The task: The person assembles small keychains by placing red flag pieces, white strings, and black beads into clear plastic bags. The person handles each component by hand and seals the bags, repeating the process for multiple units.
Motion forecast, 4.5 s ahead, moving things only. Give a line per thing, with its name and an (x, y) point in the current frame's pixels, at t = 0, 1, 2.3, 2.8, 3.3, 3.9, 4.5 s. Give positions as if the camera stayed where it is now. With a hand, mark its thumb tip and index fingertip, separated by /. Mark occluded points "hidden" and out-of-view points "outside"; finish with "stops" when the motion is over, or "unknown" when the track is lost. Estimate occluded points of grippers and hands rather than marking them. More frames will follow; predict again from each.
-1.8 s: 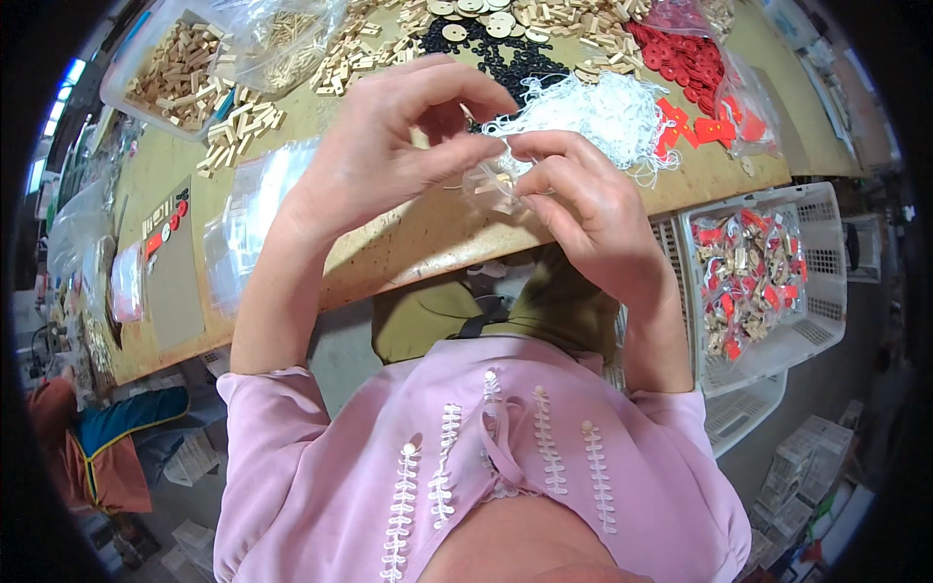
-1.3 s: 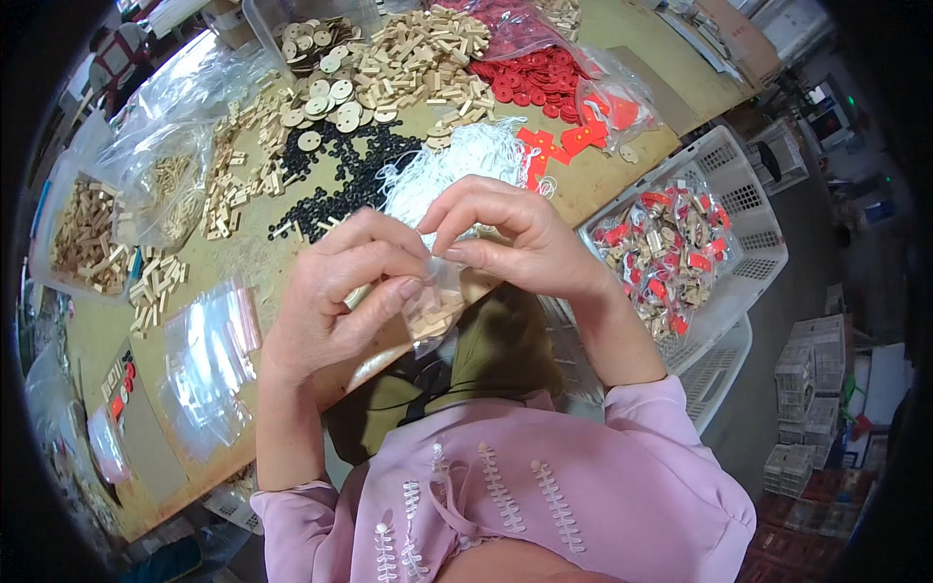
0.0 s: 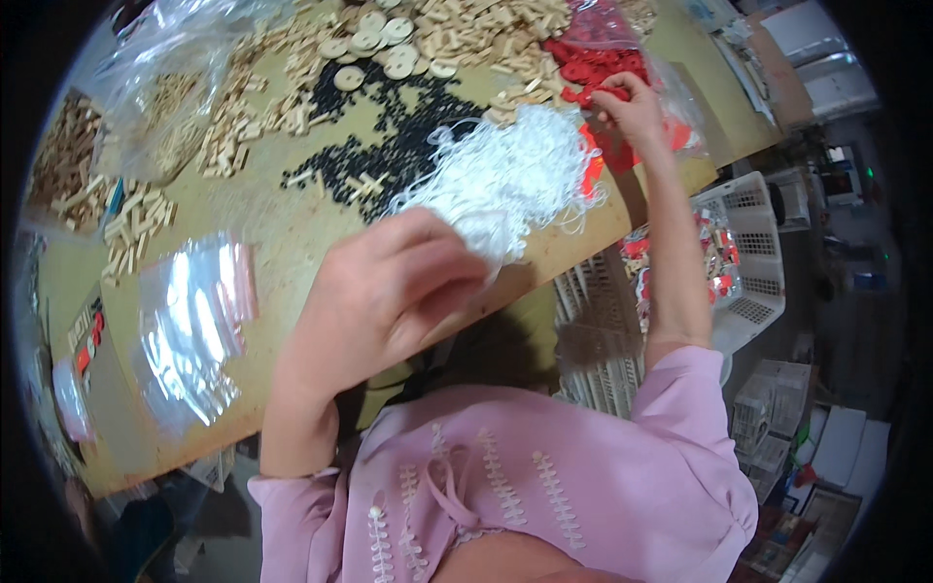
clear zip bag: (481, 245) (471, 278) (480, 282) (469, 277) (477, 287) (463, 288) (466, 252)
red plastic discs: (588, 96) (482, 269) (484, 283) (476, 279) (482, 286) hidden hidden
red flag with yellow stars: (615, 146) (615, 146) (613, 147) (593, 143) (506, 289) (471, 315) (474, 306)
left hand: (468, 293)/(472, 274) (466, 274)/(463, 265) (478, 280)/(465, 275) (467, 273)/(464, 262) (474, 273)/(479, 259) (470, 260)/(466, 245) (483, 300)/(465, 221)
right hand: (588, 91)/(596, 86) (631, 145)/(628, 141) (593, 129)/(601, 124) (628, 112)/(625, 97) (534, 209)/(524, 202) (489, 260)/(491, 239) (502, 253)/(506, 235)

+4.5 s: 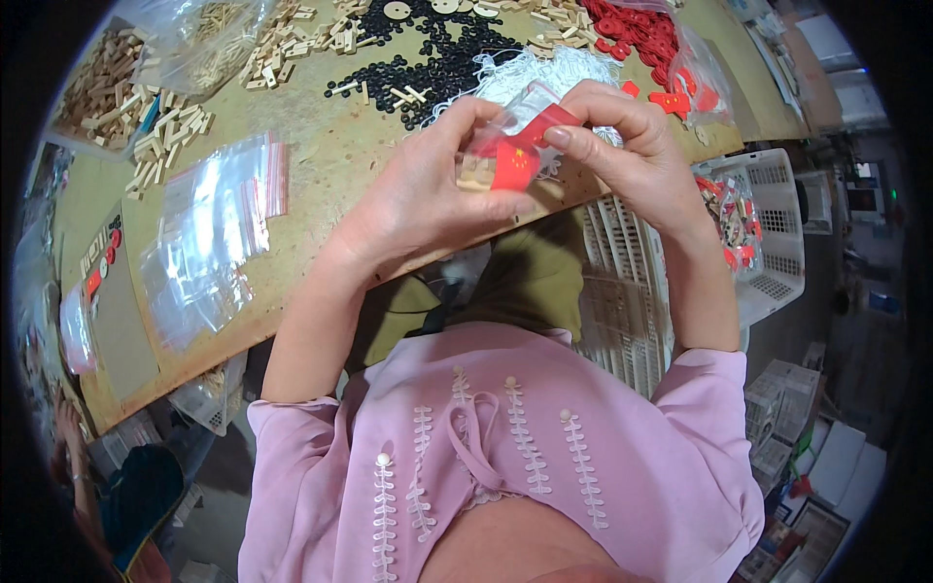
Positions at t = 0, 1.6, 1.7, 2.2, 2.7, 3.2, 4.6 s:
clear zip bag: (507, 146) (460, 197) (459, 197) (458, 203) (458, 199) (453, 192) (479, 214)
red flag with yellow stars: (522, 153) (466, 180) (465, 181) (463, 191) (463, 188) (459, 179) (480, 216)
left hand: (520, 195)/(507, 122) (436, 213)/(428, 167) (436, 214)/(428, 172) (437, 226)/(426, 148) (434, 223)/(420, 145) (427, 217)/(417, 159) (324, 92)/(333, 75)
right hand: (543, 143)/(546, 133) (490, 167)/(483, 188) (487, 167)/(481, 190) (487, 173)/(476, 191) (475, 180)/(469, 196) (478, 174)/(475, 184) (512, 208)/(507, 199)

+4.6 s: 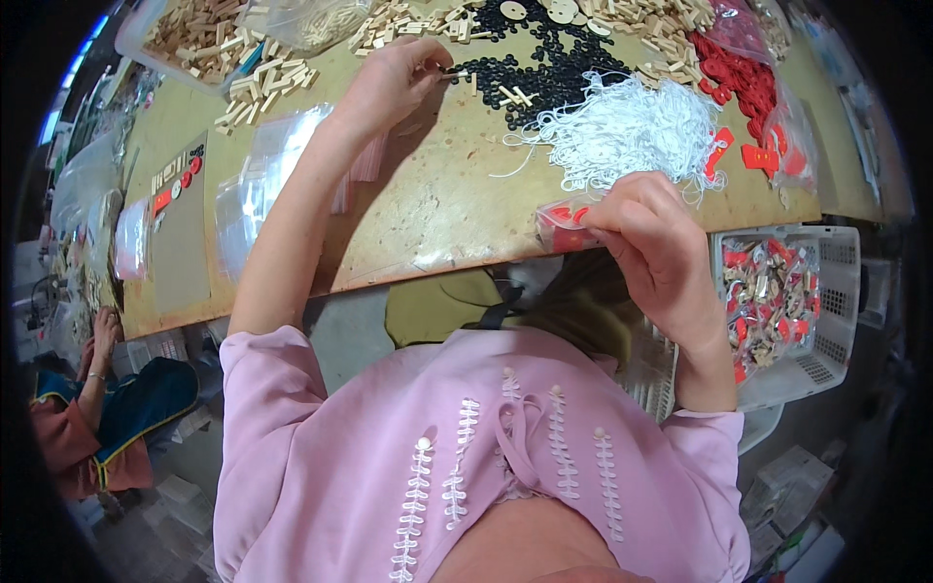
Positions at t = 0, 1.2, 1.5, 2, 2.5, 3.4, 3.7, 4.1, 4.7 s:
clear zip bag: (566, 226) (568, 235) (548, 213) (526, 217) (504, 215) (507, 223) (508, 210) (522, 218) (552, 268)
red flag with yellow stars: (566, 229) (567, 232) (550, 210) (530, 208) (511, 206) (510, 215) (487, 217) (516, 225) (549, 270)
looped white string: (528, 141) (489, 165) (479, 161) (552, 180) (497, 215) (510, 212) (514, 211) (533, 217) hidden
small black beads: (449, 71) (502, 144) (478, 172) hidden hidden hidden hidden hidden hidden
left hand: (433, 74)/(445, 60) (458, 189)/(450, 174) (465, 170)/(454, 167) (513, 203)/(518, 176) (494, 239)/(497, 199) (510, 184)/(505, 187) (482, 165)/(483, 176) (501, 183)/(498, 186) (515, 277)/(510, 270)
right hand: (597, 229)/(595, 219) (598, 257)/(600, 243) (590, 236)/(580, 222) (538, 226)/(523, 209) (530, 233)/(514, 220) (525, 218)/(521, 210) (542, 193)/(540, 178) (559, 186)/(551, 182) (606, 241)/(598, 238)

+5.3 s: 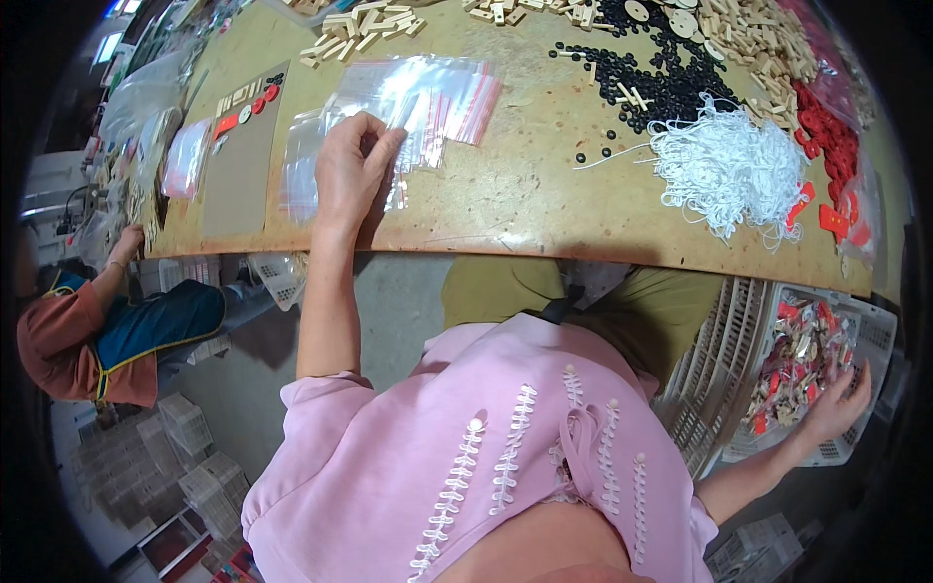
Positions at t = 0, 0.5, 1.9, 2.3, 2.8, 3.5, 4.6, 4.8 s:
clear zip bag: (405, 138) (513, 161) (548, 221) (526, 211) (540, 197) (528, 183) (567, 232) (592, 219)
long wooden blocks: hidden hidden hidden hidden (382, 36) (537, 145) (574, 259) (593, 245)
small wooden blocks: hidden hidden hidden hidden hidden hidden (480, 15) (519, 17)
left hand: (397, 132)/(380, 140) (462, 151)/(457, 150) (524, 228)/(524, 211) (389, 30)/(387, 19) (384, 43)/(381, 28) (519, 160)/(535, 133) (478, 19)/(480, 6) (521, 20)/(514, 23)
right hand: (855, 368)/(864, 357) (620, 215)/(604, 209) (587, 239)/(578, 220) (577, 216)/(569, 209) (585, 203)/(584, 197) (576, 208)/(572, 201) (608, 231)/(607, 221) (634, 220)/(632, 210)

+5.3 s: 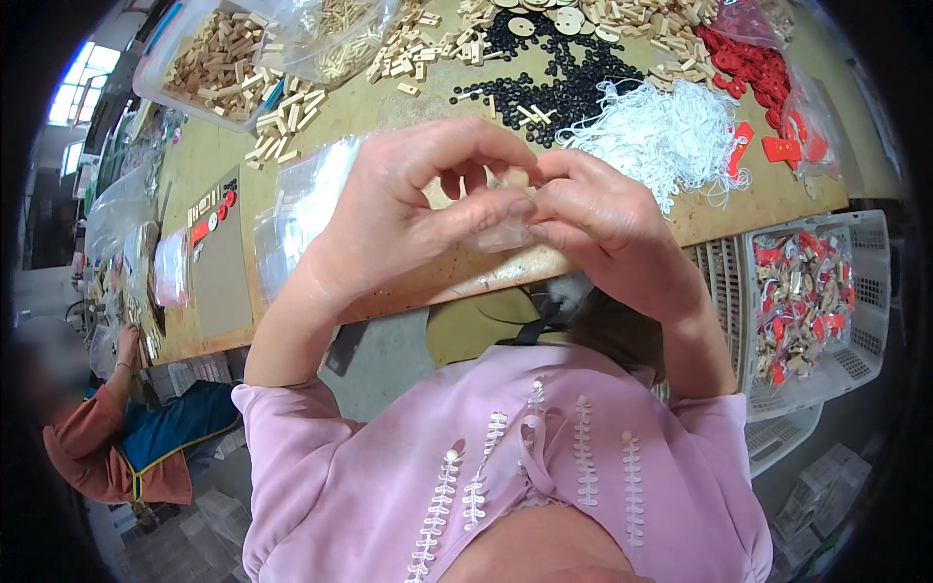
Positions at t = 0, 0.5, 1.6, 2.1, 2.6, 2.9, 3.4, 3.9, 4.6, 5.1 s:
clear zip bag: (503, 226) (531, 234) (534, 250) (532, 248) (525, 250) (545, 235) (512, 198) (510, 191) (555, 203) (598, 169)
long wooden blocks: (518, 258) (518, 243) (519, 258) (519, 257) (513, 257) (537, 250) (507, 207) (501, 214) (548, 227) hidden
small wooden pieces and black beads: hidden hidden (478, 77) (501, 69) (492, 97) (491, 104) (548, 138) (519, 193) hidden hidden
round wooden disc: hidden hidden hidden hidden hidden hidden hidden hidden (515, 24) (619, 127)
left hand: (513, 193)/(517, 158) (491, 61)/(484, 49) (470, 81)/(474, 68) (490, 77)/(486, 67) (486, 107)/(479, 98) (483, 104)/(480, 97) (531, 146)/(517, 135) (496, 105)/(496, 96) (506, 35)/(516, 21) (608, 126)/(601, 107)
right hand: (542, 223)/(532, 217) (582, 247)/(573, 241) (588, 263)/(587, 258) (582, 264)/(585, 258) (575, 266)/(573, 261) (592, 240)/(591, 237) (560, 186)/(560, 175) (558, 179)/(557, 167) (590, 197)/(592, 189) (622, 179)/(627, 170)

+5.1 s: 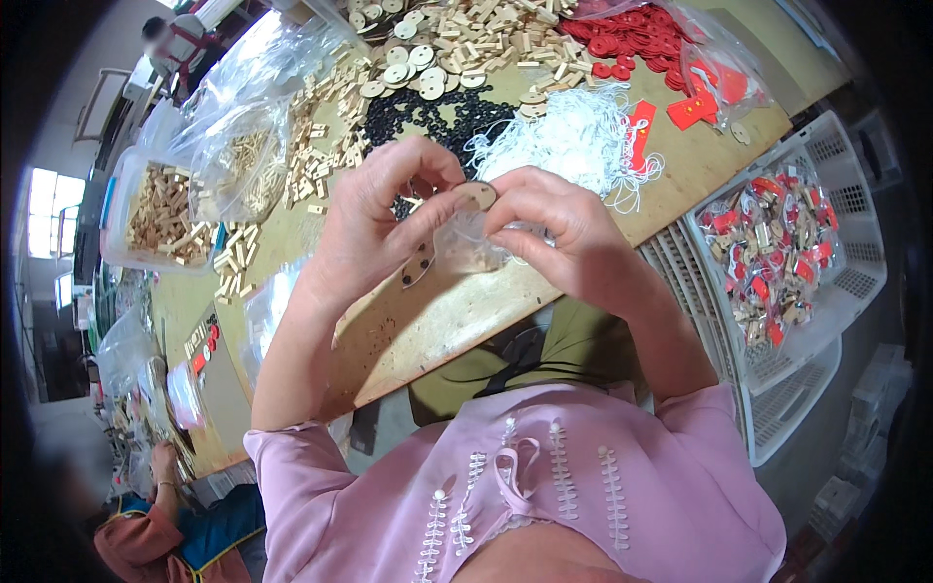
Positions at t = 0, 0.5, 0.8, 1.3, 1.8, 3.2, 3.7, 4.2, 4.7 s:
clear zip bag: (471, 242) (504, 271) (540, 262) (539, 264) (529, 226) (540, 253) stops
round wooden disc: (474, 195) (508, 271) (545, 260) hidden hidden hidden hidden hidden hidden
bunch of wooden blocks: hidden hidden hidden (538, 79) (528, 155) hidden hidden hidden hidden
thin wooden piece: hidden hidden hidden hidden hidden hidden hidden (557, 64) (529, 53)
left hand: (463, 199)/(449, 185) (532, 85)/(527, 75) (538, 87)/(528, 79) (539, 91)/(533, 77) (518, 173)/(521, 154) (510, 62)/(506, 48) (522, 71)/(512, 65) (561, 74)/(555, 58) (535, 64)/(528, 63)
right hand: (500, 240)/(499, 232) (538, 293)/(536, 281) (571, 280)/(575, 269) (572, 269)/(572, 260) (573, 230)/(571, 223) (571, 274)/(570, 265) unknown

